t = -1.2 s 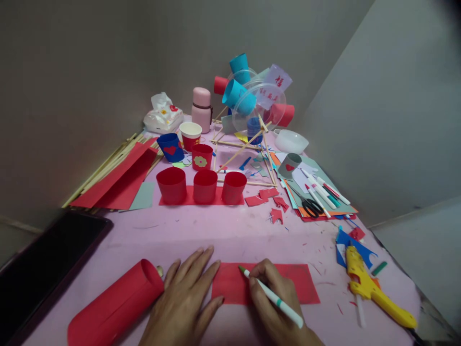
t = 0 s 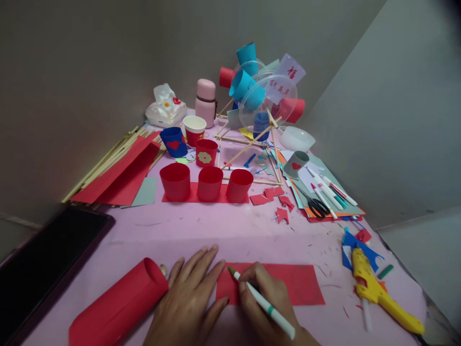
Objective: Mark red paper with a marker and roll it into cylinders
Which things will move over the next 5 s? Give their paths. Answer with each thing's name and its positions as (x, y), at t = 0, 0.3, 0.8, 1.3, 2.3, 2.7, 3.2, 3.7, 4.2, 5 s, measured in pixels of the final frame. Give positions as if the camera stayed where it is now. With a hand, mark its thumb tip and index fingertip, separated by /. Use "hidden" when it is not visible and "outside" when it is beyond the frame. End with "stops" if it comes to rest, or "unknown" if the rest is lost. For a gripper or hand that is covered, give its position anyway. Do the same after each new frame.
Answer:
white marker with green band: (262, 302) (273, 298) (284, 299) (293, 324) (266, 329) (260, 318) (262, 294) (263, 296) (261, 315) (276, 286)
right hand: (245, 281)/(240, 291) (253, 280)/(250, 290) (264, 281)/(262, 292) (271, 303)/(273, 317) (244, 311)/(244, 323) (237, 303)/(238, 312) (241, 285)/(242, 292) (242, 282)/(242, 287) (237, 307)/(241, 313) (256, 274)/(255, 282)

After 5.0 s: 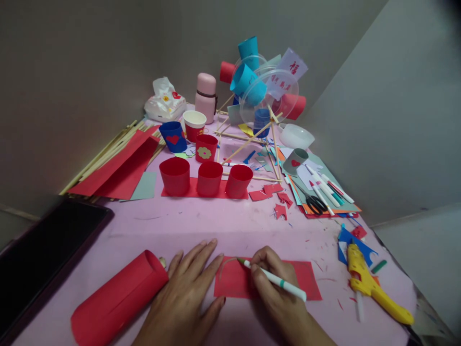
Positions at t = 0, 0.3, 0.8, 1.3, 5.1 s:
white marker with green band: (273, 279) (282, 287) (288, 314) (272, 320) hidden
left hand: (213, 291)/(224, 257) (214, 291)/(224, 257) (213, 290)/(224, 257) (214, 289)/(224, 258) (193, 295)/(208, 267)
right hand: (253, 267)/(252, 275) (261, 275)/(260, 283) (263, 300)/(266, 308) (247, 307)/(250, 314) unknown

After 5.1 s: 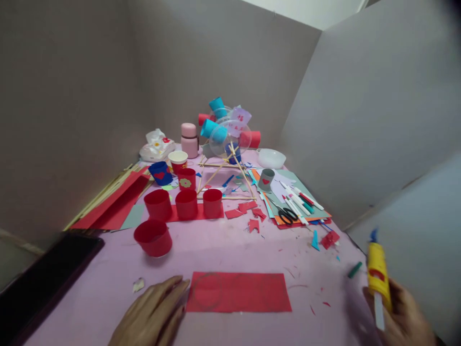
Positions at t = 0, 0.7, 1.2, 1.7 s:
yellow hot glue gun: hidden (369, 272) (351, 272) (421, 287)
blue paper scrap: hidden (349, 232) (337, 240) (335, 236)

